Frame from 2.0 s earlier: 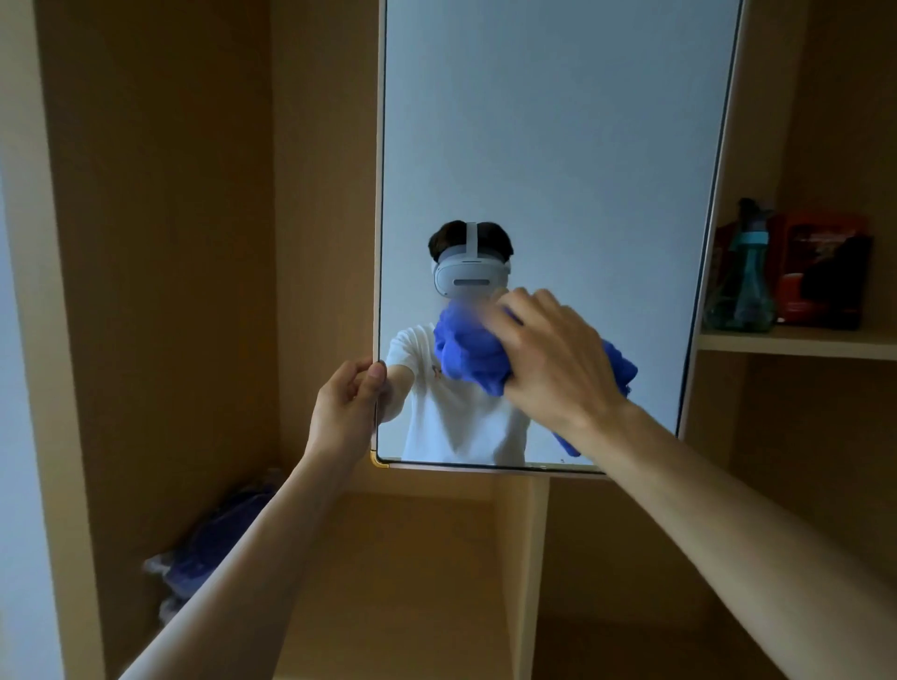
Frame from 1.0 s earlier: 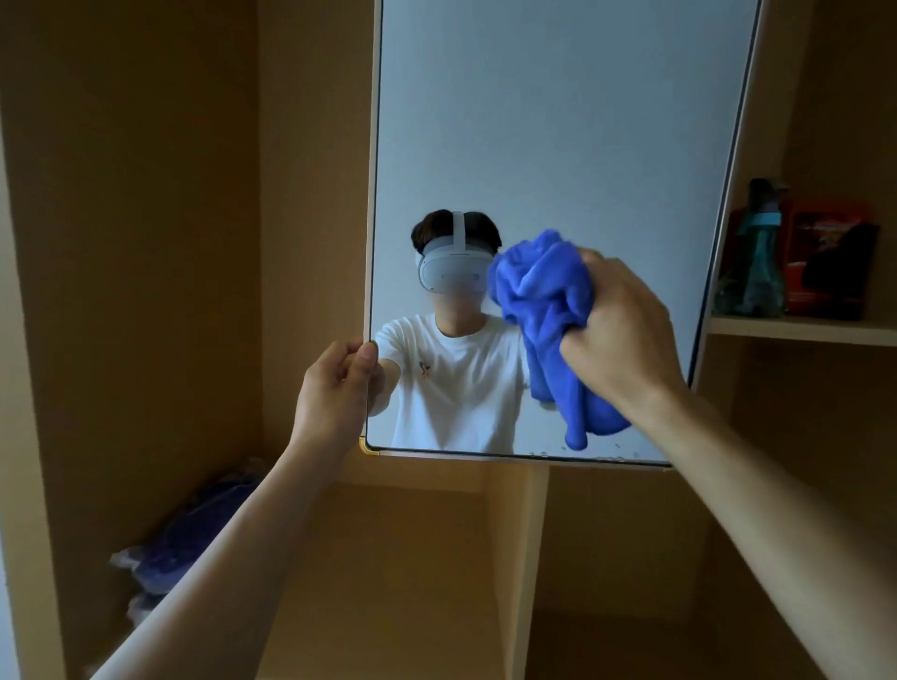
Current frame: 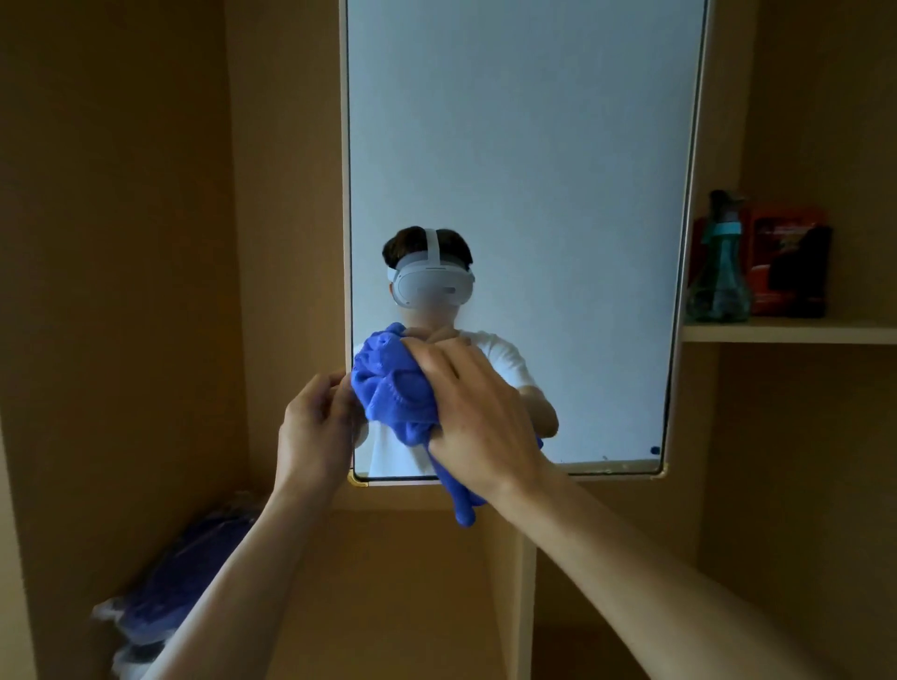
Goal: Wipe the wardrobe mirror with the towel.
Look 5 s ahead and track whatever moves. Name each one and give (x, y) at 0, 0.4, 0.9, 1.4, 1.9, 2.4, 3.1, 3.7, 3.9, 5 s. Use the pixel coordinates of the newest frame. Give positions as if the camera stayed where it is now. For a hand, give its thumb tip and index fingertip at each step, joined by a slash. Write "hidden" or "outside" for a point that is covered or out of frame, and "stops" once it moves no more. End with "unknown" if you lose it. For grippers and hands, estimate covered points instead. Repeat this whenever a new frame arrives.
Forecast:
blue towel: (421, 407) (577, 295) (508, 338) (482, 470) (531, 282) (467, 454) (494, 317) (469, 424) (504, 324) (545, 342)
left hand: (354, 384)/(366, 392) (351, 374)/(367, 389) (352, 371)/(374, 387) (350, 373)/(365, 390) (350, 372)/(368, 388) (351, 373)/(370, 389) (351, 375)/(366, 391) (350, 375)/(363, 392) (350, 373)/(364, 391) (354, 365)/(366, 374)
right hand: (424, 402)/(405, 347) (579, 277)/(573, 269) (515, 338)/(478, 301) (462, 490)/(441, 433) (532, 281)/(521, 218) (459, 444)/(435, 410) (509, 320)/(483, 275) (483, 414)/(454, 377) (514, 325)/(492, 284) (555, 342)/(540, 323)

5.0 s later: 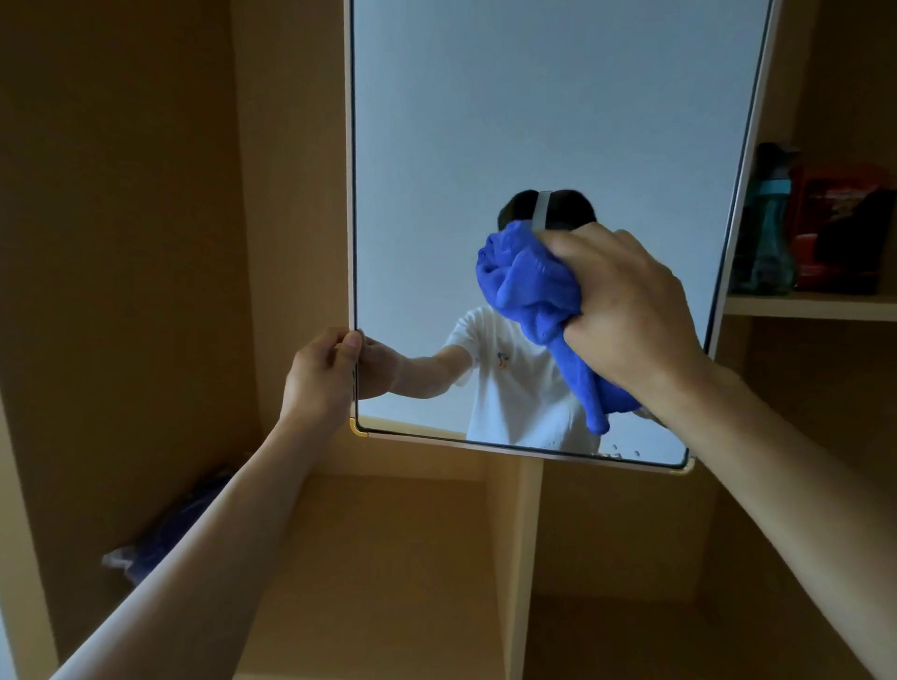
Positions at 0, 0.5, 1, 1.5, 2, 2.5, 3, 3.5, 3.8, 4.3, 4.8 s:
blue towel: (554, 308) (495, 426) (658, 387) (656, 407) (439, 411) (657, 315) (409, 393) (460, 494) (481, 458) (462, 260) outside
left hand: (350, 330)/(364, 339) (344, 334)/(355, 347) (344, 335)/(354, 348) (347, 339)/(371, 353) (348, 338)/(359, 363) (343, 341)/(355, 365) (344, 349)/(357, 372) (343, 346)/(357, 365) (343, 349)/(357, 360) (342, 238)/(355, 237) outside
right hand: (565, 309)/(548, 287) (486, 440)/(481, 383) (655, 374)/(669, 370) (644, 393)/(663, 388) (448, 432)/(452, 369) (656, 314)/(681, 281) (425, 399)/(418, 342) (447, 474)/(428, 439) (471, 444)/(453, 405) (468, 260)/(433, 209) outside

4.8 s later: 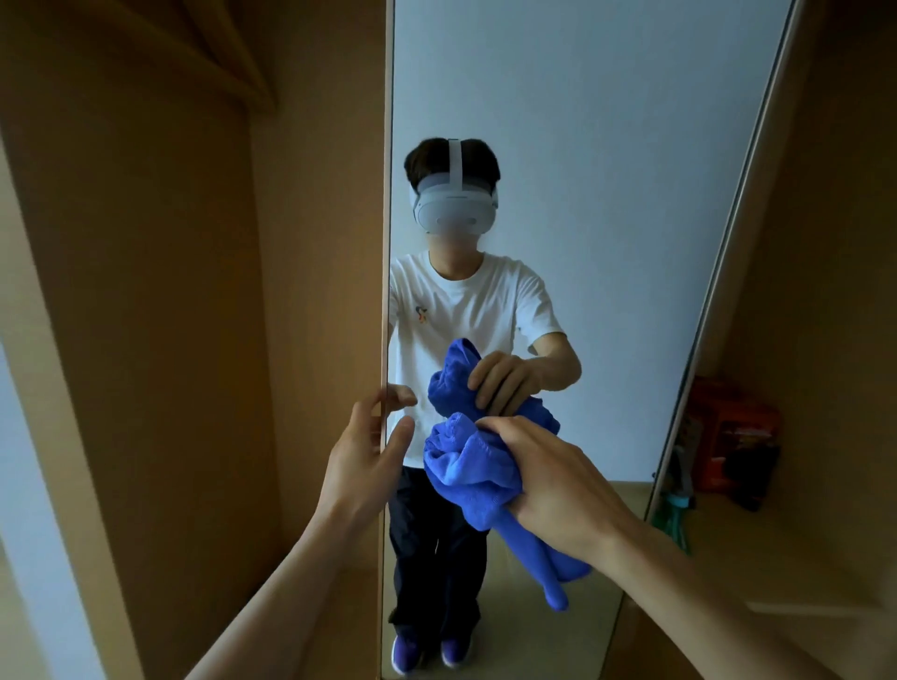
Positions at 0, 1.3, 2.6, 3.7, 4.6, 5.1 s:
blue towel: (488, 488) outside outside (453, 239) (442, 454) (435, 562)
left hand: (405, 418)/(408, 397) outside outside (363, 248)/(399, 251) (353, 396)/(394, 429) (358, 484)/(389, 512)
right hand: (480, 470)/(481, 458) (534, 18)/outside outside (449, 256)/(424, 199) (426, 449)/(410, 414) (418, 554)/(409, 524)

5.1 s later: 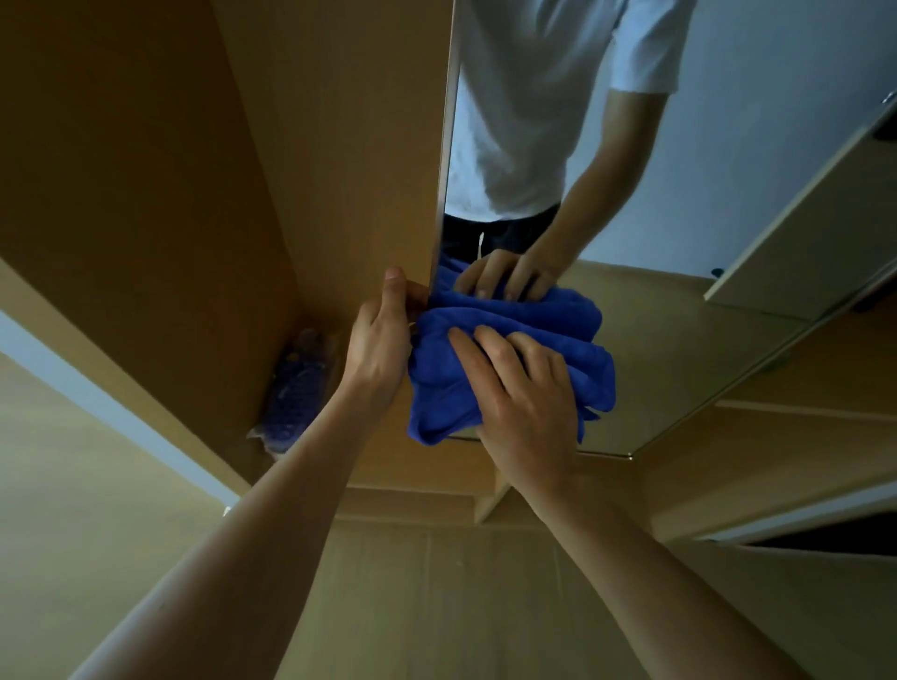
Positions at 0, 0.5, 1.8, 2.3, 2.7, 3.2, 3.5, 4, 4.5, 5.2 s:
blue towel: (502, 373) (483, 419) (459, 499) (485, 461) (514, 367) outside hidden hidden hidden hidden
left hand: (391, 268)/(437, 307) (395, 330)/(433, 351) (406, 383)/(412, 406) (411, 348)/(428, 348) (416, 210)/(437, 188) unknown
right hand: (478, 362)/(467, 326) (461, 407)/(452, 379) (455, 507)/(435, 472) (470, 473)/(450, 433) (497, 391)/(466, 316) outside unknown

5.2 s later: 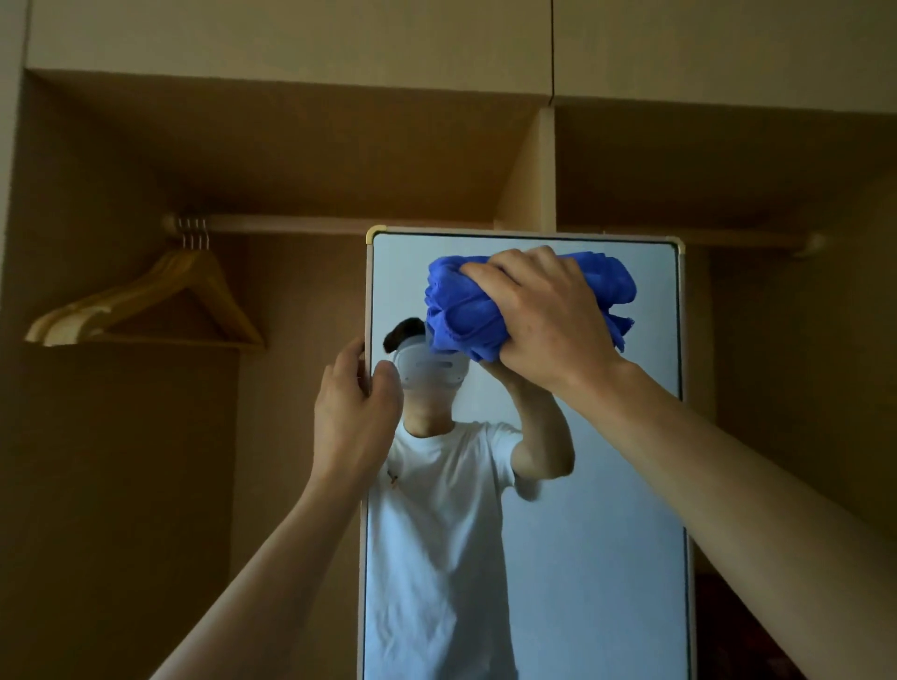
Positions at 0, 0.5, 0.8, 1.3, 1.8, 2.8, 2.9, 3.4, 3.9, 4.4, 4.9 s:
blue towel: (512, 304) (518, 390) (521, 455) (534, 581) outside outside outside outside outside outside outside
left hand: (382, 365)/(379, 334) (392, 431)/(362, 402) (399, 480)/(373, 459) (413, 605)/(386, 605) outside outside outside outside outside outside (423, 649)/(370, 584)
right hand: (482, 330)/(478, 274) (496, 419)/(478, 362) (507, 480)/(478, 419) (520, 591)/(488, 536) outside outside outside outside outside outside outside

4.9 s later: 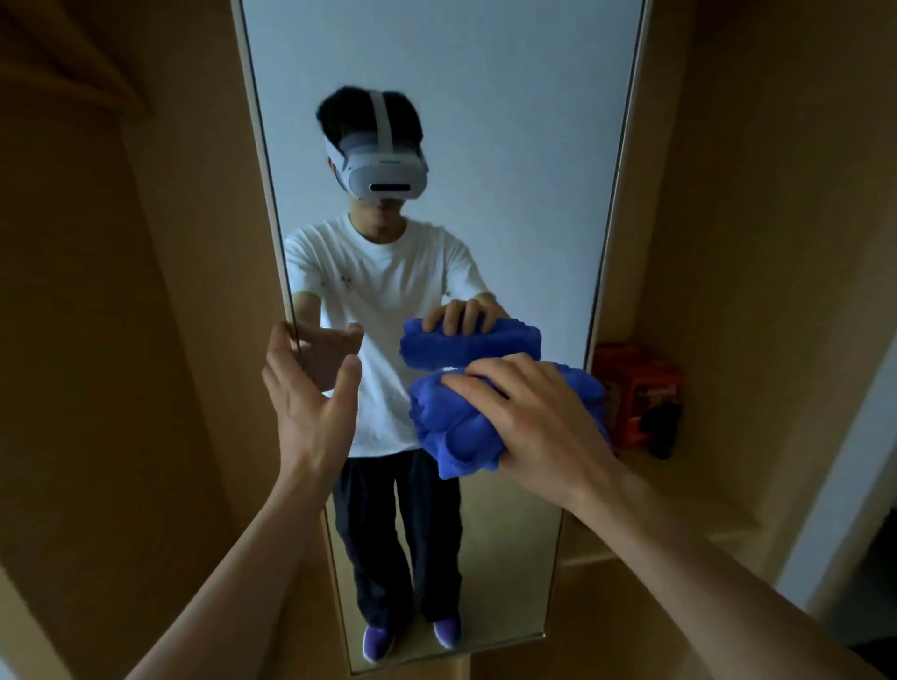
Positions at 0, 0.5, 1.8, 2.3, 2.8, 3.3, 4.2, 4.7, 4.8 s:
blue towel: (491, 418) (557, 173) outside (564, 92) (564, 176) (544, 293) (534, 424) (530, 487) (529, 500)
left hand: (353, 361)/(296, 314) (338, 187)/(272, 175) (333, 117)/(237, 59) (334, 189)/(252, 146) (343, 239)/(264, 201) (356, 339)/(286, 297) (499, 482)/(478, 413) (497, 540)/(477, 481) (497, 551)/(472, 495)
right hand: (483, 445)/(455, 382) (544, 203)/(512, 126) outside (523, 133)/(513, 44) (537, 197)/(510, 136) (526, 307)/(501, 255) (504, 429)/(494, 398) (502, 495)/(492, 463) (501, 508)/(491, 476)

